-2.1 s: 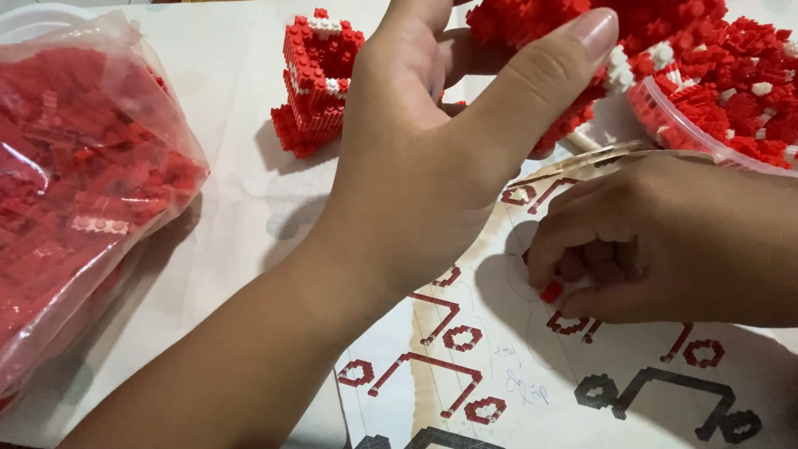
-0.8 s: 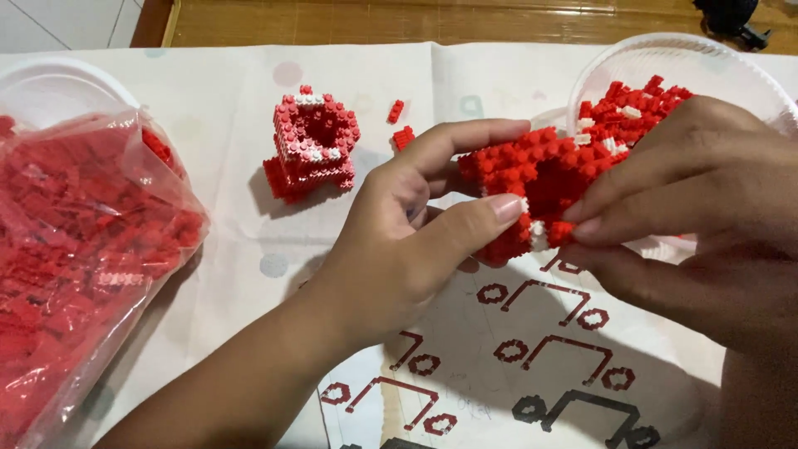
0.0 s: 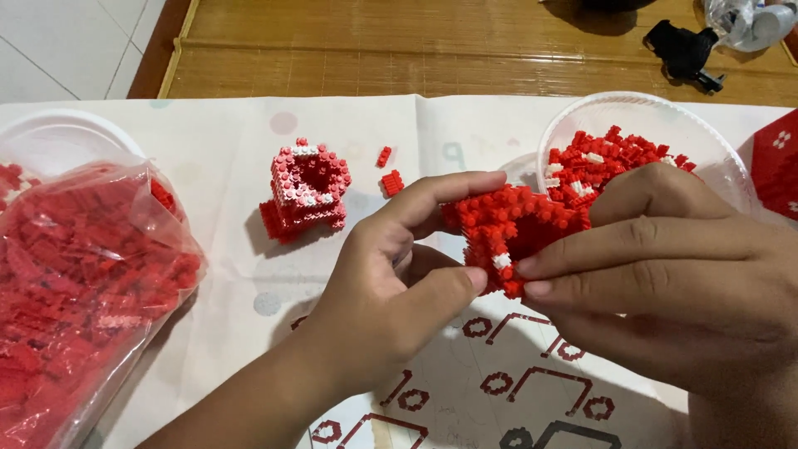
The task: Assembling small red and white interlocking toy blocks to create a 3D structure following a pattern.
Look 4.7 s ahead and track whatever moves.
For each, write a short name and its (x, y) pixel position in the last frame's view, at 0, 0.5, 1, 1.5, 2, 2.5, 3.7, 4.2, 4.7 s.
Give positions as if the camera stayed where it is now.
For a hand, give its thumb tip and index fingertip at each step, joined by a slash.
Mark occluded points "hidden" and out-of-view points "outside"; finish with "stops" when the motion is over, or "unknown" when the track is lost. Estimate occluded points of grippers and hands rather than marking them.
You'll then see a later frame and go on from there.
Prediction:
left hand: (476, 278)/(500, 187) (491, 295)/(499, 183) (487, 286)/(495, 176) (491, 285)/(500, 175) (490, 287)/(495, 176) (488, 287)/(495, 176) (489, 280)/(483, 172) (488, 289)/(495, 172) (502, 299)/(501, 175)
right hand: (525, 295)/(533, 273) (534, 288)/(543, 269) (530, 295)/(541, 269) (535, 298)/(540, 270) (537, 304)/(538, 280) (535, 310)/(541, 270) (540, 270)/(574, 136) (526, 286)/(523, 173) (531, 293)/(515, 172)

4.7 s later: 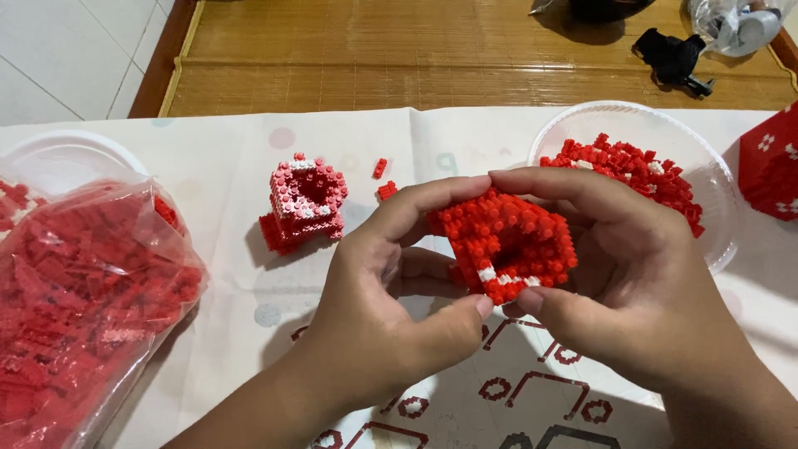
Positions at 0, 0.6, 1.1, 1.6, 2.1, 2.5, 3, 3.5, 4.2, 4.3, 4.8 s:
hollow red block assembly with white accents: (506, 246) (502, 243) (500, 243) (501, 243) (502, 241) (503, 238) (505, 235) (470, 200) (462, 202) stops
left hand: (491, 305)/(488, 186) (483, 304)/(483, 187) (482, 303)/(481, 187) (478, 297)/(481, 190) (485, 297)/(481, 188) (491, 306)/(480, 186) (508, 299)/(484, 186) (456, 236)/(442, 157) (452, 227)/(437, 158) (451, 229)/(434, 159) (445, 232)/(428, 163)
right hand: (520, 298)/(501, 182) (517, 296)/(502, 184) (518, 290)/(502, 187) (518, 290)/(499, 189) (520, 280)/(500, 187) (518, 275)/(507, 181) (512, 275)/(506, 179) (691, 141)/(666, 95) (634, 210)/(639, 193) (650, 214)/(649, 197) (647, 186)/(649, 163)

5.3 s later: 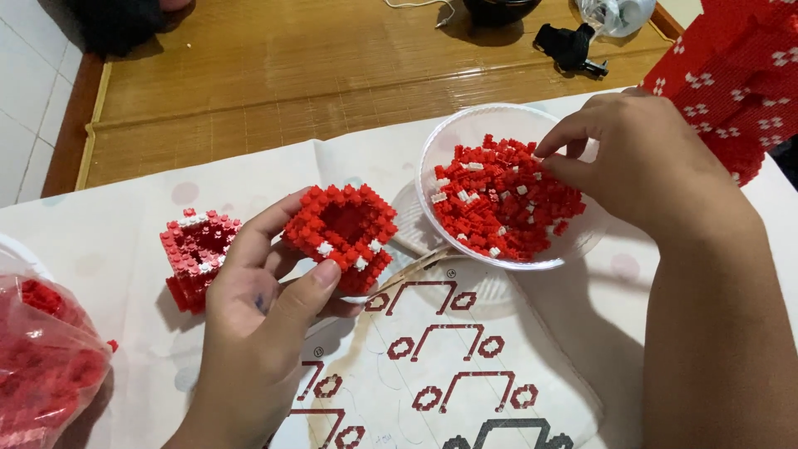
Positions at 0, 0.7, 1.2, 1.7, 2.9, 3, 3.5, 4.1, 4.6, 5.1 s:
right hand: (550, 167)/(550, 148) (558, 172)/(543, 154) (547, 174)/(543, 151) (532, 185)/(526, 161) (551, 157)/(536, 129) (562, 142)/(547, 113) (519, 156)/(520, 142) (511, 157)/(514, 145) (546, 143)/(527, 131) (549, 154)/(534, 134)

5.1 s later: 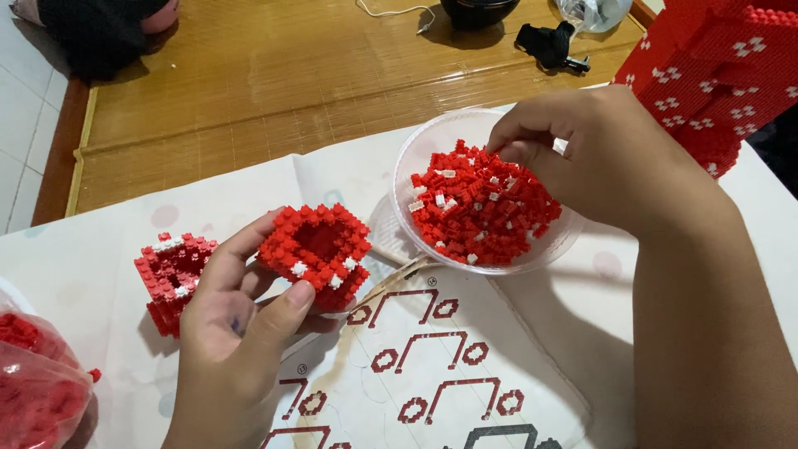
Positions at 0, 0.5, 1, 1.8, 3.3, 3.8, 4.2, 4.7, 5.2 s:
hollow red block assembly with white accents: (315, 253) (316, 253) (319, 254) (320, 254) (319, 255) (321, 255) (318, 256) (336, 252) (336, 261)
left hand: (305, 288)/(282, 218) (304, 286)/(282, 218) (308, 287)/(285, 219) (304, 290)/(286, 220) (310, 289)/(288, 220) (307, 289)/(289, 221) (306, 290)/(286, 220) (327, 289)/(305, 218) (335, 296)/(308, 230)
right hand: (522, 158)/(506, 138) (509, 159)/(496, 141) (559, 222)/(541, 211) (549, 201)/(548, 187) (458, 225)/(429, 191) (489, 198)/(479, 173) (449, 224)/(435, 206) (445, 229)/(450, 218) (458, 210)/(469, 194)

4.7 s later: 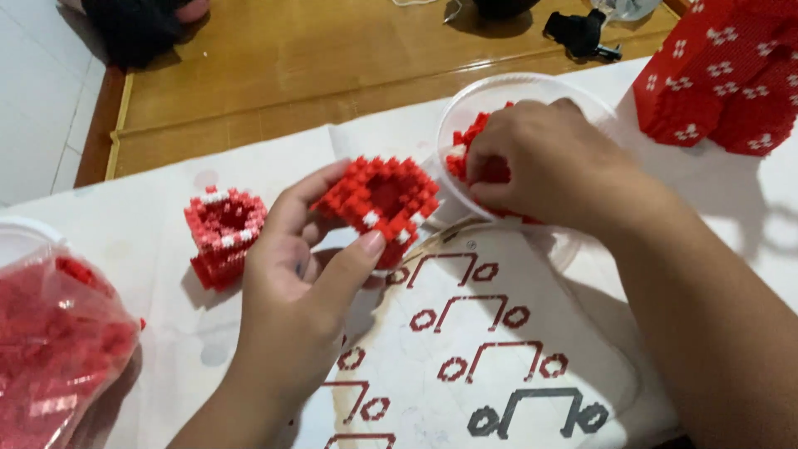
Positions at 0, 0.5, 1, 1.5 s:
hollow red block assembly with white accents: (380, 206) (387, 205) (387, 210) (339, 195)
left hand: (373, 239)/(348, 175) (386, 239)/(357, 177) (389, 250)/(372, 186) (341, 211)/(329, 182)
right hand: (483, 196)/(487, 186) (492, 184)/(504, 167) (501, 168)/(502, 151) (446, 354)/(431, 346)

